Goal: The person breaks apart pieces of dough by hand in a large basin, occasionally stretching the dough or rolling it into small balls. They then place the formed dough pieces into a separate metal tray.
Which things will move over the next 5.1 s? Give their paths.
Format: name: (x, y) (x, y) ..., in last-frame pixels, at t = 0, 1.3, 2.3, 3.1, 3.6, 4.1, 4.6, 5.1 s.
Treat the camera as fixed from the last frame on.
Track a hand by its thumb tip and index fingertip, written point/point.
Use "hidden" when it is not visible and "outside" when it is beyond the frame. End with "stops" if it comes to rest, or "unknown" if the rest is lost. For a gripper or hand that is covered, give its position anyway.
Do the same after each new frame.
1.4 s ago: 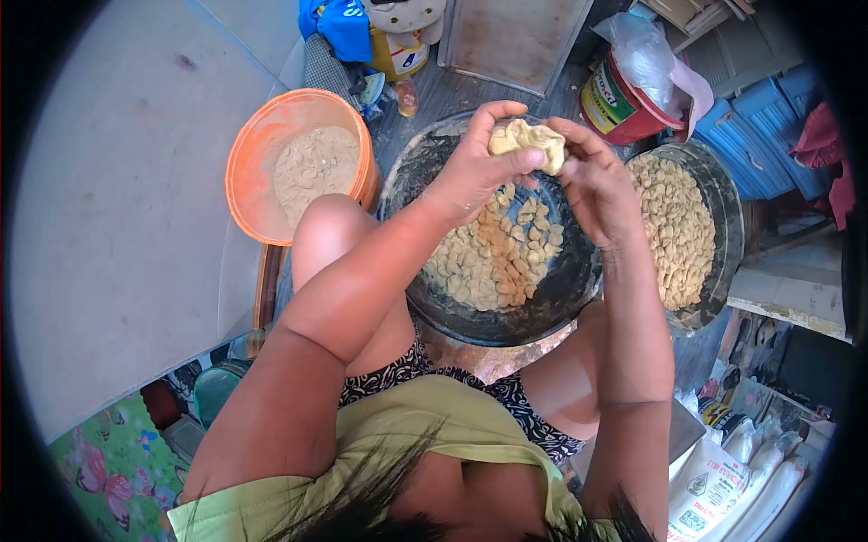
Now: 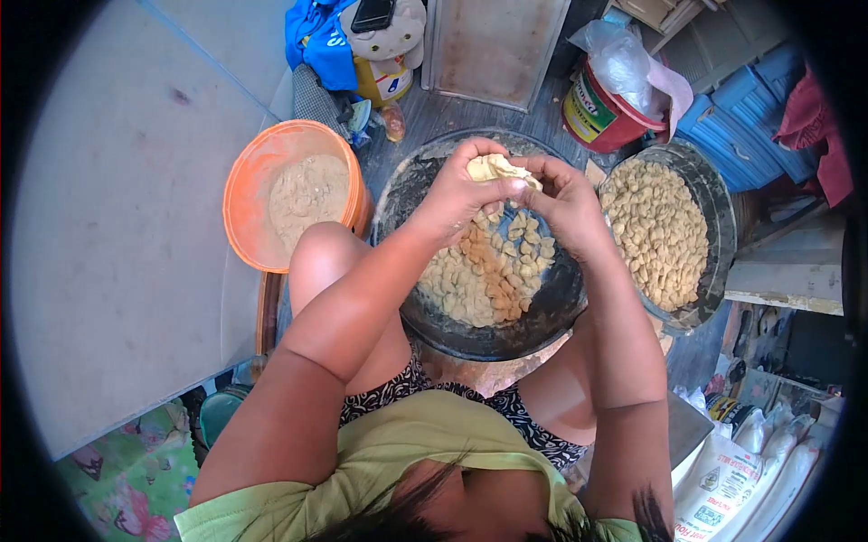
pale yellow dough lump: (499, 171) (493, 163) (528, 167) (504, 159) (522, 162) (483, 169) hidden hidden
left hand: (513, 175)/(507, 158) (481, 141)/(506, 149) (505, 175)/(511, 151) (495, 159)/(502, 139) (501, 159)/(503, 156) (484, 145)/(500, 140) (487, 164)/(488, 174) (436, 204)/(431, 210)
right hand: (520, 188)/(514, 158) (610, 149)/(607, 123) (568, 134)/(559, 128) (615, 122)/(608, 115) (542, 156)/(536, 135) (598, 125)/(589, 117) (537, 161)/(539, 156) (549, 218)/(557, 217)

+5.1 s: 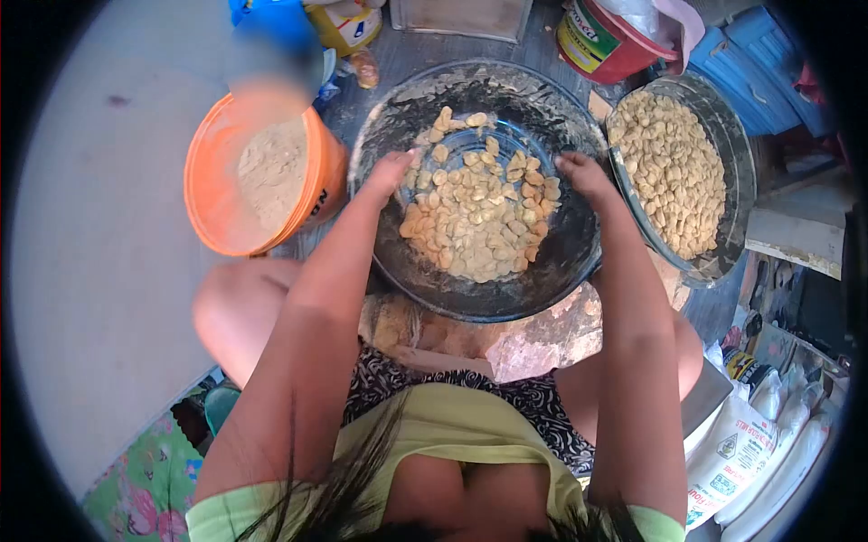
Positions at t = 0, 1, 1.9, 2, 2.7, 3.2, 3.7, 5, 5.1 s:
bunch of small dough pieces: (477, 214) (480, 163) (479, 172) (471, 181) (478, 233) (454, 216) (467, 209) (455, 244) (455, 250)
left hand: (416, 150)/(412, 157) (444, 145)/(440, 139) (444, 144)/(436, 125) (463, 186)/(456, 160) (456, 241)/(438, 220) (453, 202)/(463, 216) (468, 140)/(458, 120) (451, 213)/(442, 216) (459, 223)/(442, 222)
right hand: (553, 157)/(562, 155) (525, 154)/(539, 158) (424, 234)/(415, 215) (455, 203)/(448, 194) (531, 202)/(536, 209) (481, 195)/(470, 201) (452, 222)/(461, 191) (461, 240)/(475, 237) (469, 231)/(480, 236)

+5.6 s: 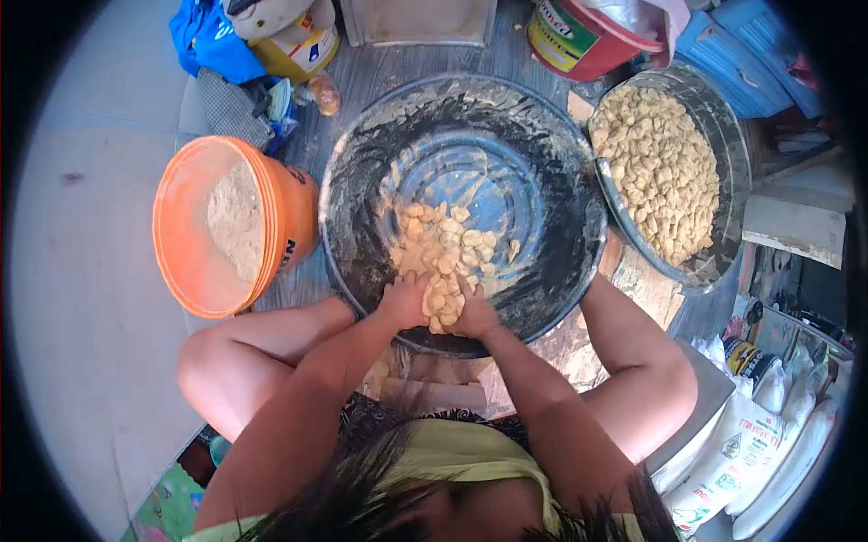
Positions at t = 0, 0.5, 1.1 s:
bunch of small dough pieces: (442, 295) (606, 228) hidden
left hand: (429, 322)/(430, 272) (610, 231)/(594, 182) (517, 148)/(503, 144)
right hand: (447, 332)/(463, 273) (621, 238)/(609, 210) (596, 168)/(596, 147)

